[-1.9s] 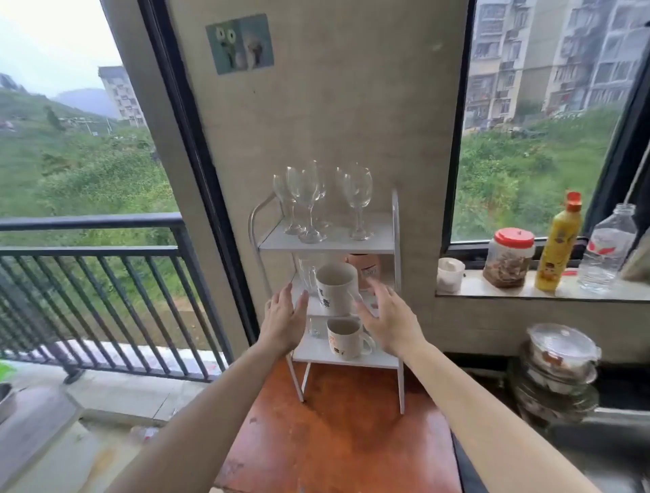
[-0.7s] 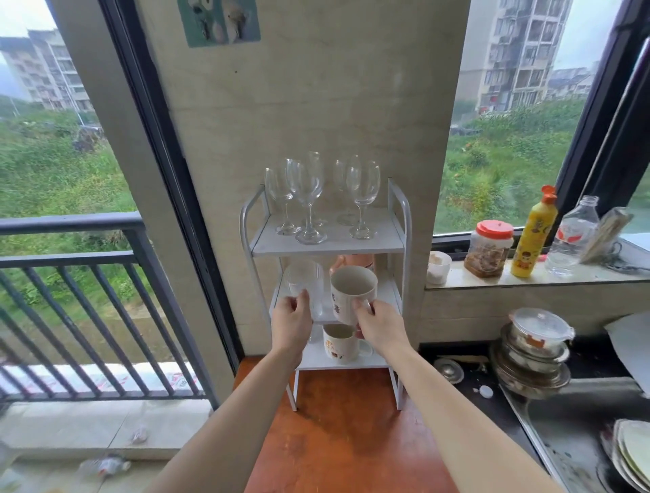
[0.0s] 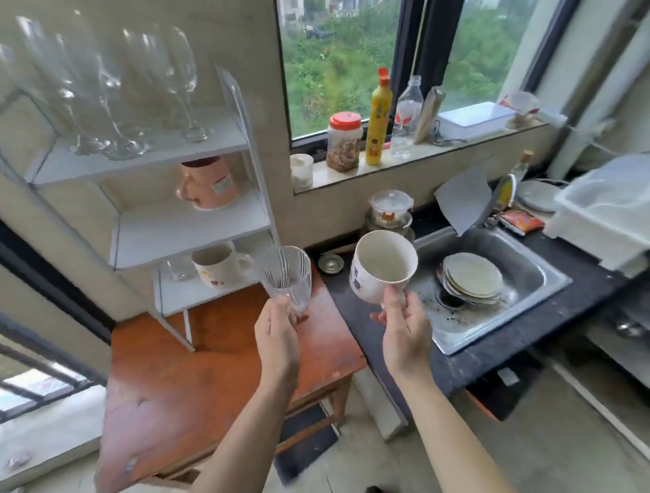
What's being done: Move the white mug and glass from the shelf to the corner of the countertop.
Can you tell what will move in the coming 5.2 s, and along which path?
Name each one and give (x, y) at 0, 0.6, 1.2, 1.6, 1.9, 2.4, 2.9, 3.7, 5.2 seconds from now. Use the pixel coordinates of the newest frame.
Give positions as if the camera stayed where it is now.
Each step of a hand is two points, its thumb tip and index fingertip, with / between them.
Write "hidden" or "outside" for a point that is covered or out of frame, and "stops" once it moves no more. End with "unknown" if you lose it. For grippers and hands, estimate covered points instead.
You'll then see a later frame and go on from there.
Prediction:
white mug with purple print: (383, 267) outside outside outside hidden outside outside outside hidden
ribbed clear glass mug: (287, 278) outside outside outside outside outside outside outside hidden
left hand: (282, 297)/(289, 321) outside outside outside outside outside outside outside outside
right hand: (391, 287)/(379, 295) outside outside outside unknown

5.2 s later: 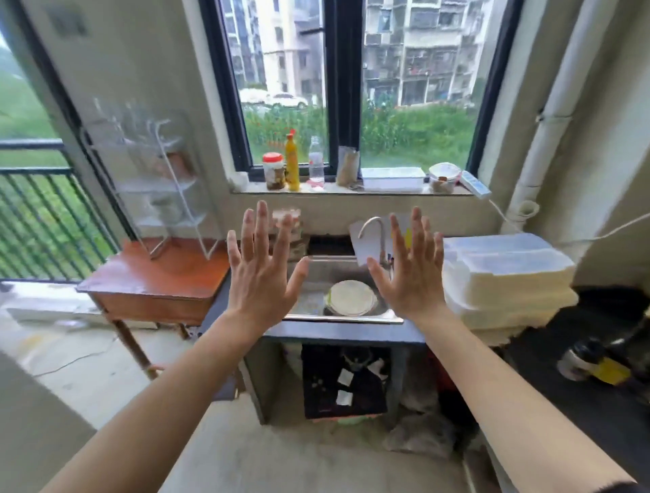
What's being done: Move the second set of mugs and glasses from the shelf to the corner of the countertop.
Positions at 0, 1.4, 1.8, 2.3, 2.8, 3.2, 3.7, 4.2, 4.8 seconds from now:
cream mug with small print: (166, 208) (166, 208) (166, 208) (163, 210) (164, 220) (223, 248) (344, 310) outside hidden
smooth flared glass mug: hidden (148, 206) (148, 206) (146, 208) (136, 214) (185, 236) (317, 293) (524, 413) outside
left hand: (304, 261)/(285, 214) (143, 214)/(128, 204) (147, 210)/(139, 206) (146, 205)/(151, 211) (139, 225)/(133, 227) (183, 232)/(177, 253) (315, 283)/(303, 292) (516, 403)/(486, 406) outside
right hand: (369, 258)/(393, 217) (172, 210)/(177, 201) (164, 214)/(176, 203) (166, 210)/(166, 218) (166, 229)/(158, 233) (222, 260)/(211, 267) (334, 323)/(316, 330) outside unknown

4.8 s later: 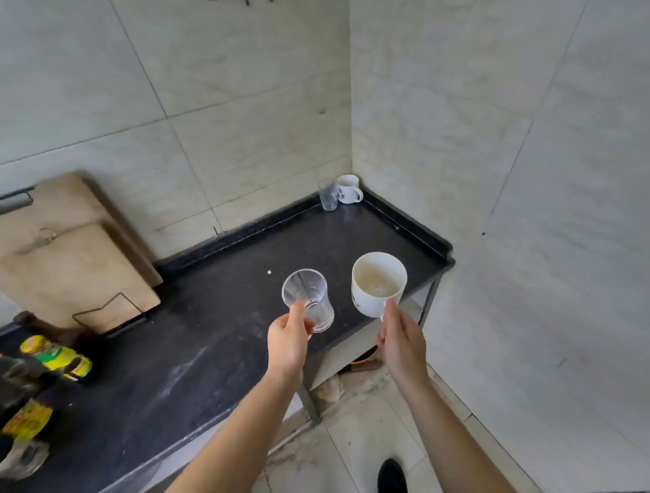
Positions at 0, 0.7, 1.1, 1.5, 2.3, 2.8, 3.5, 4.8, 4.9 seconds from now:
cream mug with small print: (378, 285) (355, 194) (354, 197) (352, 203) stops
smooth flared glass mug: (308, 298) (315, 211) (308, 210) (309, 211) (311, 205) stops
left hand: (303, 305)/(311, 327) (313, 209)/(324, 219) (311, 207)/(320, 212) (313, 204)/(322, 209) (315, 189)/(310, 204) (264, 217)/(238, 212) outside unknown
right hand: (389, 299)/(383, 331) (361, 200)/(354, 208) (358, 199)/(353, 206) (358, 204)/(354, 214) (356, 200)/(363, 203) (286, 199)/(283, 183) outside unknown

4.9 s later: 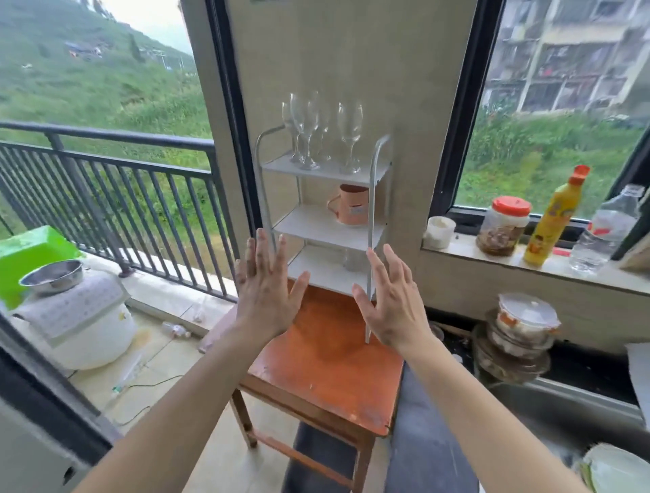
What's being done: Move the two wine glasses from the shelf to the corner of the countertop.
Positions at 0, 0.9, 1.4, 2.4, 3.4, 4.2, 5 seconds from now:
clear wine glass: (306, 126) (306, 126) (291, 127) (481, 319) hidden hidden hidden
clear wine glass: (350, 131) (350, 131) (350, 131) (607, 427) hidden hidden hidden
left hand: (305, 271)/(279, 235) (322, 117)/(298, 91) (297, 108)/(270, 92) (513, 339)/(499, 287) unknown
right hand: (355, 284)/(371, 247) (332, 124)/(353, 107) (333, 124)/(359, 96) (581, 420)/outside unknown

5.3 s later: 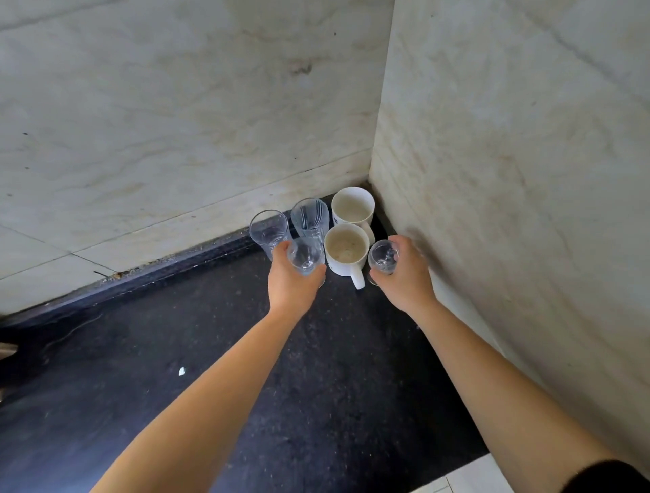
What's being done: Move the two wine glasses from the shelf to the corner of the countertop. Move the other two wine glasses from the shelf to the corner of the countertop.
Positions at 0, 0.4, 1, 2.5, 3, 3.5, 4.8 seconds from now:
left hand: (323, 265)/(296, 244) (321, 261)/(284, 234) unknown
right hand: (372, 272)/(383, 244) (369, 278)/(396, 234) outside unknown

